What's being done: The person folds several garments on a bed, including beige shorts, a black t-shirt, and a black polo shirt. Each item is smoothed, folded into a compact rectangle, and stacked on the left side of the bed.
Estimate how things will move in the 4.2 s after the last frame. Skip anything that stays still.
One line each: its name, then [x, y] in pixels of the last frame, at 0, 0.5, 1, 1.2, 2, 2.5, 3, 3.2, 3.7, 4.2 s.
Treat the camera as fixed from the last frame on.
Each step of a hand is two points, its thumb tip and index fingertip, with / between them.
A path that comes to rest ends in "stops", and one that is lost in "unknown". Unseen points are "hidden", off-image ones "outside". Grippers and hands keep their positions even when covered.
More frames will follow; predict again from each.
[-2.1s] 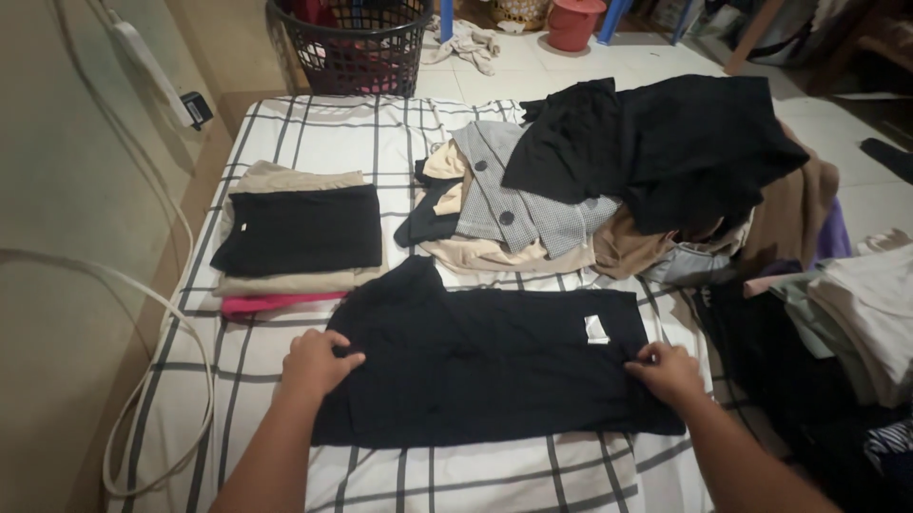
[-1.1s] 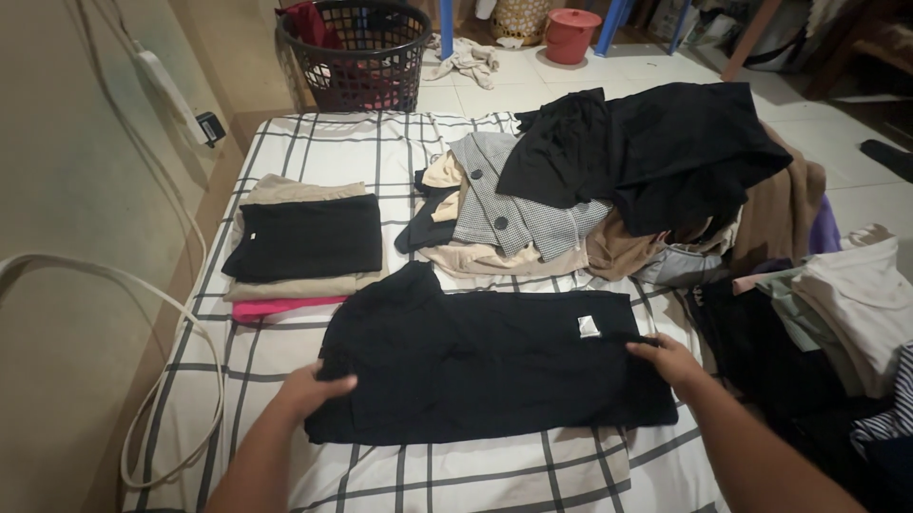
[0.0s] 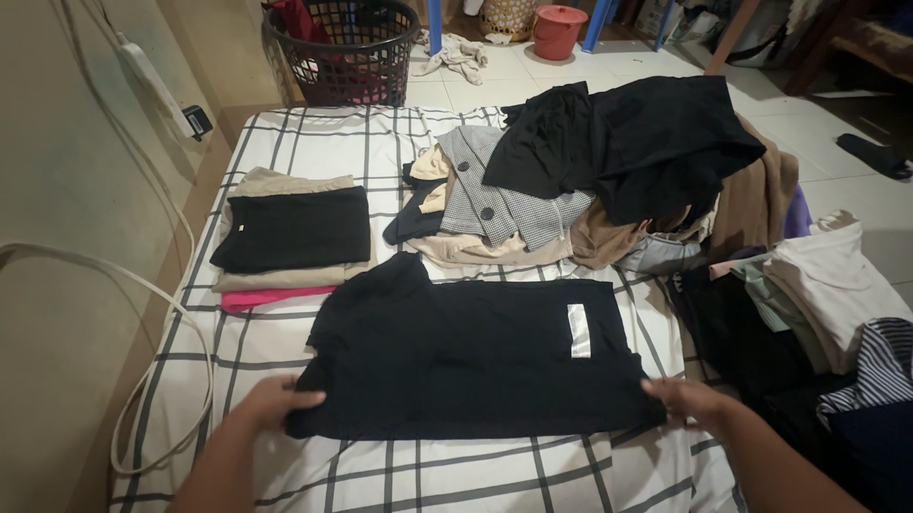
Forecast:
black t-shirt: [474, 359] [479, 365] [474, 364] [474, 367] [479, 355] [483, 359] [484, 387] stops
left hand: [324, 393]/[315, 385] [332, 360]/[322, 345] [446, 400]/[433, 357] [428, 395]/[412, 352] [363, 296]/[357, 301] [354, 276]/[350, 274] [339, 326]/[333, 317] [342, 359]/[335, 347] [340, 371]/[327, 366] [394, 364]/[374, 332]
right hand: [645, 384]/[652, 391] [646, 355]/[663, 355] [520, 403]/[528, 362] [560, 388]/[574, 349] [587, 306]/[584, 276] [616, 302]/[613, 292] [653, 355]/[651, 347] [654, 381]/[648, 369] [652, 376]/[646, 365] [557, 376]/[572, 342]

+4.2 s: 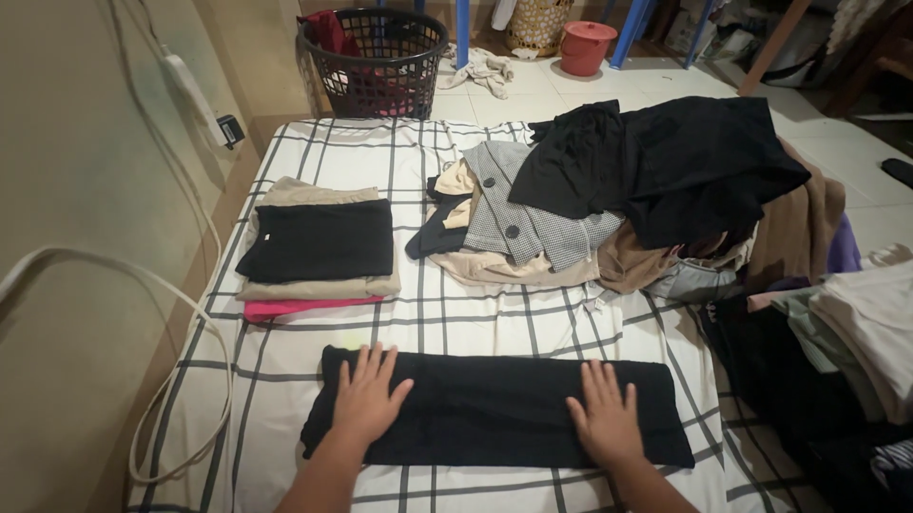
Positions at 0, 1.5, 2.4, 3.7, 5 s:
black t-shirt: [496, 410] [503, 413] [512, 411] [491, 411] [500, 368]
left hand: [408, 380]/[389, 346] [354, 379]/[342, 370] [349, 357]/[329, 331] [370, 366]/[348, 343] [438, 358]/[424, 325]
right hand: [574, 400]/[590, 365] [439, 379]/[453, 365] [446, 377]/[455, 368] [613, 388]/[635, 365] [643, 364]/[656, 368]

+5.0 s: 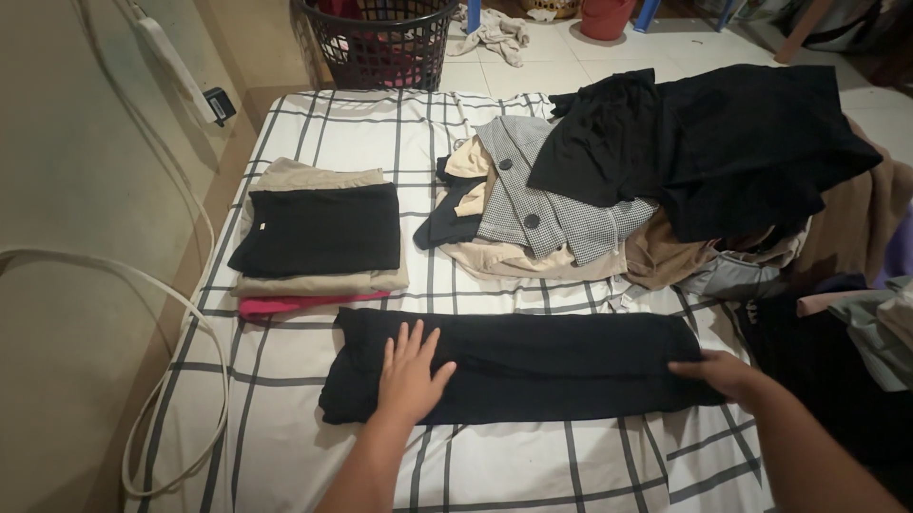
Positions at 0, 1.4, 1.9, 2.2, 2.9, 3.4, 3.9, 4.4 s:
black t-shirt: [516, 366] [454, 364] [455, 363] [453, 362] [449, 373] [451, 366] stops
left hand: [450, 358]/[434, 322] [460, 346]/[438, 315] [456, 367]/[445, 362] [460, 364]/[451, 342] [500, 366]/[468, 332] [471, 365]/[433, 330] [467, 359]/[459, 327] [488, 359]/[468, 322]
right hand: [672, 363]/[685, 366] [547, 407]/[552, 350] [563, 415]/[572, 399] [556, 394]/[559, 370] [539, 353]/[558, 327] [544, 413]/[547, 373] [558, 408]/[556, 384] [541, 406]/[550, 374]

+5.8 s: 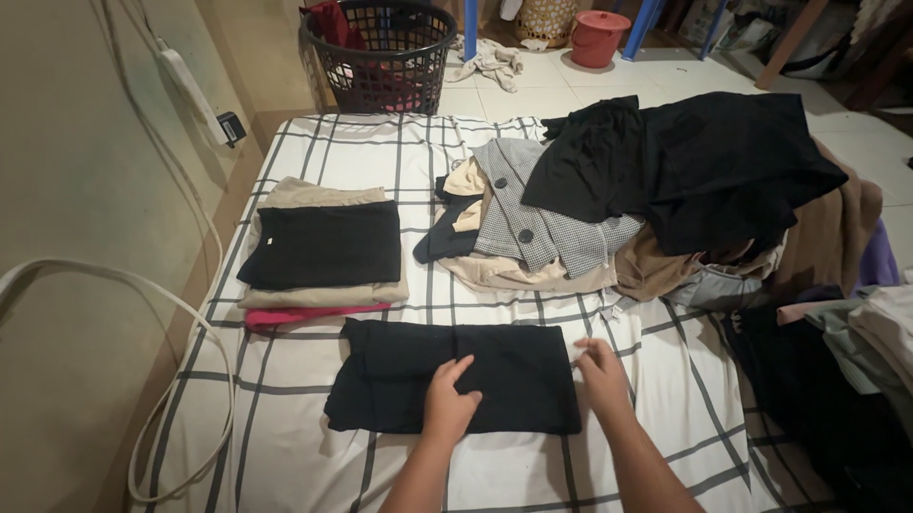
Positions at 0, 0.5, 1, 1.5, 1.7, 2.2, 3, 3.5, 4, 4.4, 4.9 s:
black t-shirt: [458, 378] [451, 378] [456, 377] [461, 370] [412, 369] [394, 362] [386, 372] [396, 380] [394, 374] [397, 336] [436, 369]
left hand: [480, 394]/[472, 355] [514, 383]/[495, 344] [495, 378]/[490, 356] [454, 338]/[470, 338] [410, 335]/[451, 336] [372, 332]/[384, 342] [384, 345]/[385, 318] [387, 350]/[370, 324] [341, 361]/[332, 348] [299, 347]/[349, 334] [353, 351]/[345, 331]
right hand: [575, 359]/[573, 341] [505, 375]/[517, 339] [558, 370]/[580, 364] [551, 349]/[554, 339] [470, 335]/[482, 318] [370, 370]/[372, 358] [400, 367]/[408, 330] [407, 370]/[425, 336] [421, 364]/[450, 346] [434, 363]/[419, 343] [483, 400]/[465, 371]

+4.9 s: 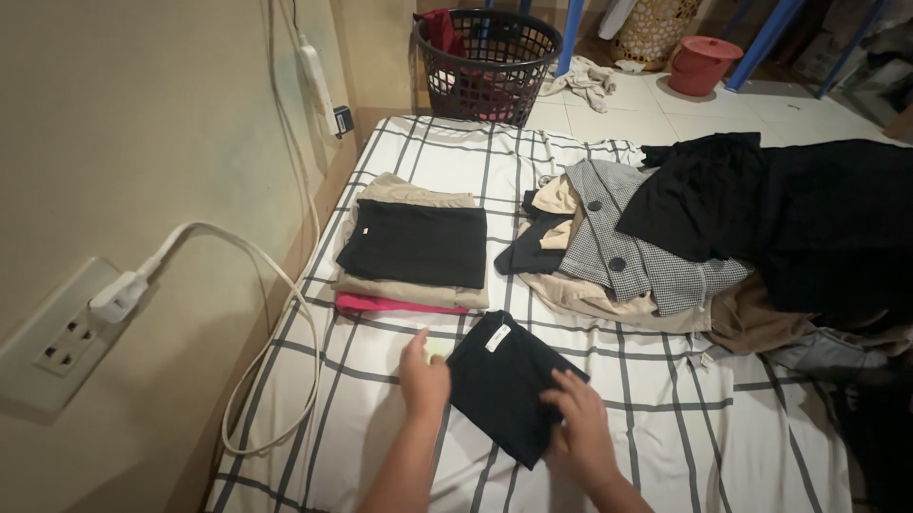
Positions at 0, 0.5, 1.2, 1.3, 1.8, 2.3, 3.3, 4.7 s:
black t-shirt: [514, 388] [520, 395] [492, 323] [464, 281] [429, 243] [431, 247] [435, 246] [427, 249]
left hand: [433, 352]/[428, 332] [495, 383]/[469, 345] [455, 318]/[439, 303] [435, 287]/[409, 271] [405, 253]/[390, 240] [395, 267]/[389, 266] [431, 223]/[413, 195] [584, 381]/[580, 378]
right hand: [560, 430]/[546, 397] [529, 408]/[543, 378] [544, 305]/[546, 298] [521, 262]/[527, 257] [479, 225]/[497, 220] [471, 231]/[487, 216] [509, 249]/[517, 228] [667, 265]/[667, 260]

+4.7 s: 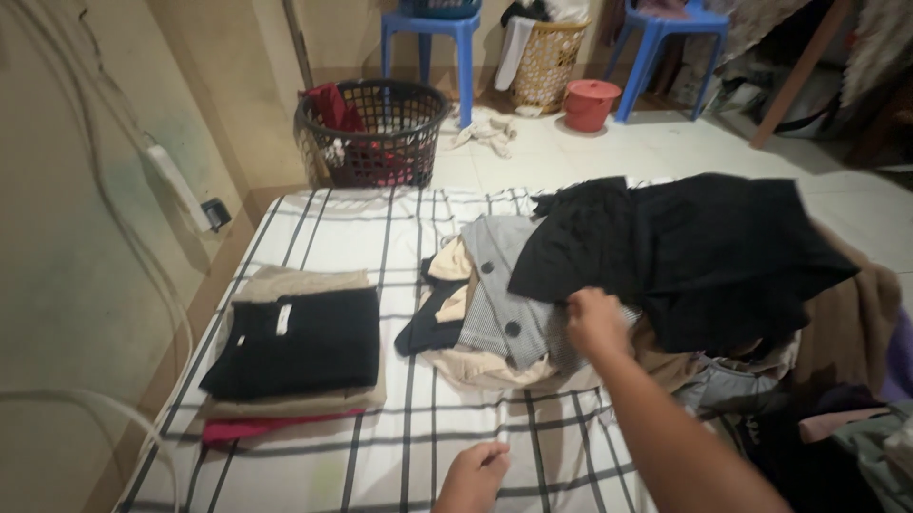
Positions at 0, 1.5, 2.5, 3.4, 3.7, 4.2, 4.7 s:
black polo shirt: [576, 245] outside [566, 386] [473, 504] [478, 510] outside [496, 485]
left hand: [506, 453]/[506, 446] [456, 450]/[461, 419] [376, 418]/[402, 378] [374, 507]/[354, 497] [385, 486]/[362, 481] [406, 438]/[413, 437] [337, 358]/[352, 347]
right hand: [571, 308]/[570, 302] [527, 442]/[514, 427] [741, 378]/[711, 350] [582, 471]/[593, 471] [573, 454]/[594, 433] [571, 433]/[564, 443] [691, 373]/[667, 371]

